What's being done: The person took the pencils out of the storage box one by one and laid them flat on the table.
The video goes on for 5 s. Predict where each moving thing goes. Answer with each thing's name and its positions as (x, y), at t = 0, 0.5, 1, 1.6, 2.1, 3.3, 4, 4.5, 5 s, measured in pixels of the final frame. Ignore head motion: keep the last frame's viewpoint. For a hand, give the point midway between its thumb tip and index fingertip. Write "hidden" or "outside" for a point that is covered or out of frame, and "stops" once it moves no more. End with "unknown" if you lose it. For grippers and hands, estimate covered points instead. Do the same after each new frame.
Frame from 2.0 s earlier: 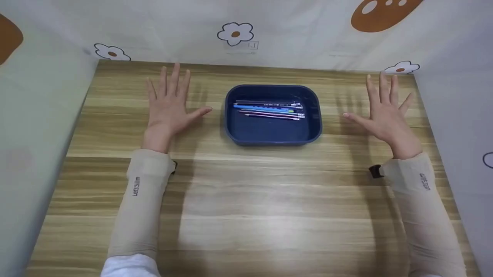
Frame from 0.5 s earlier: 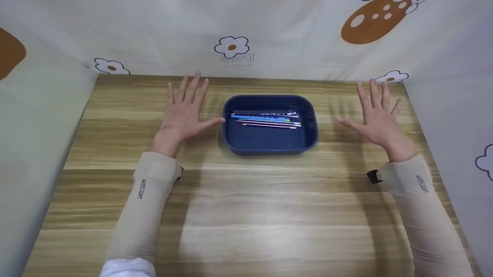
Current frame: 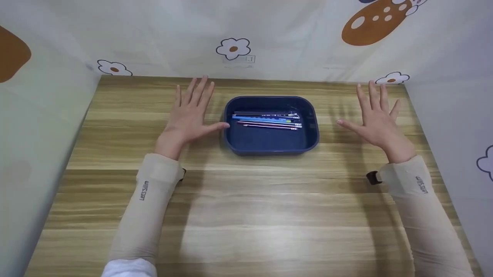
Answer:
right hand: (346, 105) (343, 105) (342, 106) (339, 106) (337, 106) (322, 107) (304, 109) (294, 115) (282, 124)

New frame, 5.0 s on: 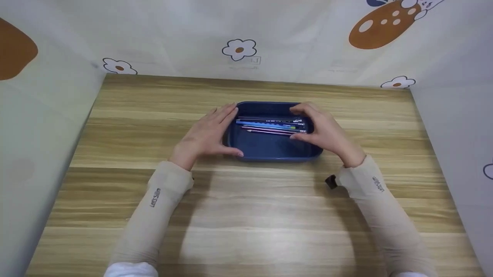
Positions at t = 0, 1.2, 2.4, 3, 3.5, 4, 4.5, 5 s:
dark blue striped pencil: (273, 133) (273, 133) (275, 137) (275, 141) (276, 139) (285, 133) (307, 134) (338, 131)
right hand: (287, 126) (269, 138) (269, 139) (269, 142) (269, 142) (281, 136) (303, 136) (332, 134)

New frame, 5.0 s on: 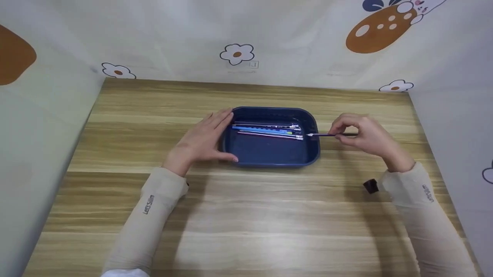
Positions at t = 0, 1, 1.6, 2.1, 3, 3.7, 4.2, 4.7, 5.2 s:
right hand: (330, 138) (340, 134) (338, 133) (339, 132) (329, 128) (319, 129) (309, 132) (296, 134) (283, 137)

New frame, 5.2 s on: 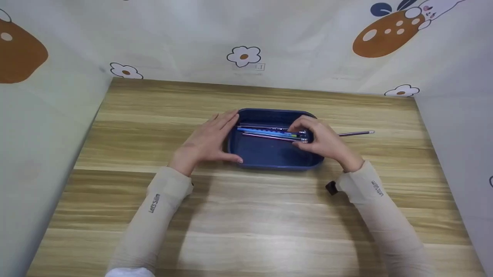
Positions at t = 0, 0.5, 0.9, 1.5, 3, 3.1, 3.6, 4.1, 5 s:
red striped pencil: (275, 137) (275, 137) (275, 137) (275, 137) (276, 145) (276, 145) (278, 140) (283, 139) (294, 138)
right hand: (288, 140) (280, 141) (275, 142) (269, 143) (271, 146) (271, 145) (272, 142) (277, 141) (290, 140)

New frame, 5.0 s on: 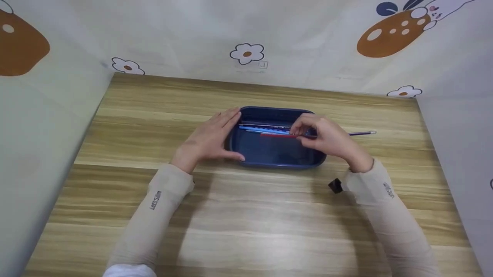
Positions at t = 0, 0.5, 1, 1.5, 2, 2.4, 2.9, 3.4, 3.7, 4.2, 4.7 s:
red striped pencil: (297, 137) (308, 135) (323, 137) (336, 139) (350, 141) (358, 141) (363, 145) (362, 147) (361, 148) (358, 149) (357, 149)
right hand: (292, 139) (304, 138) (318, 139) (332, 142) (343, 144) (351, 144) (359, 147) (358, 150) (356, 151) stops

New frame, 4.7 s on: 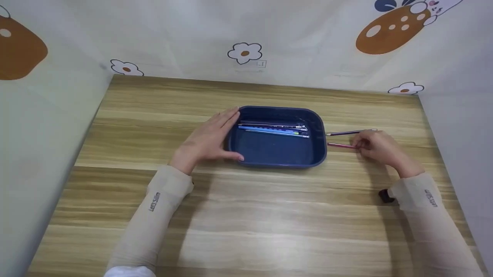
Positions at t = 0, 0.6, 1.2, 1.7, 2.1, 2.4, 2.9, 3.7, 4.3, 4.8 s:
right hand: (355, 151) (354, 143) (355, 142) (352, 139) (347, 136) (341, 135) (329, 134) (307, 138) (292, 139) (284, 139)

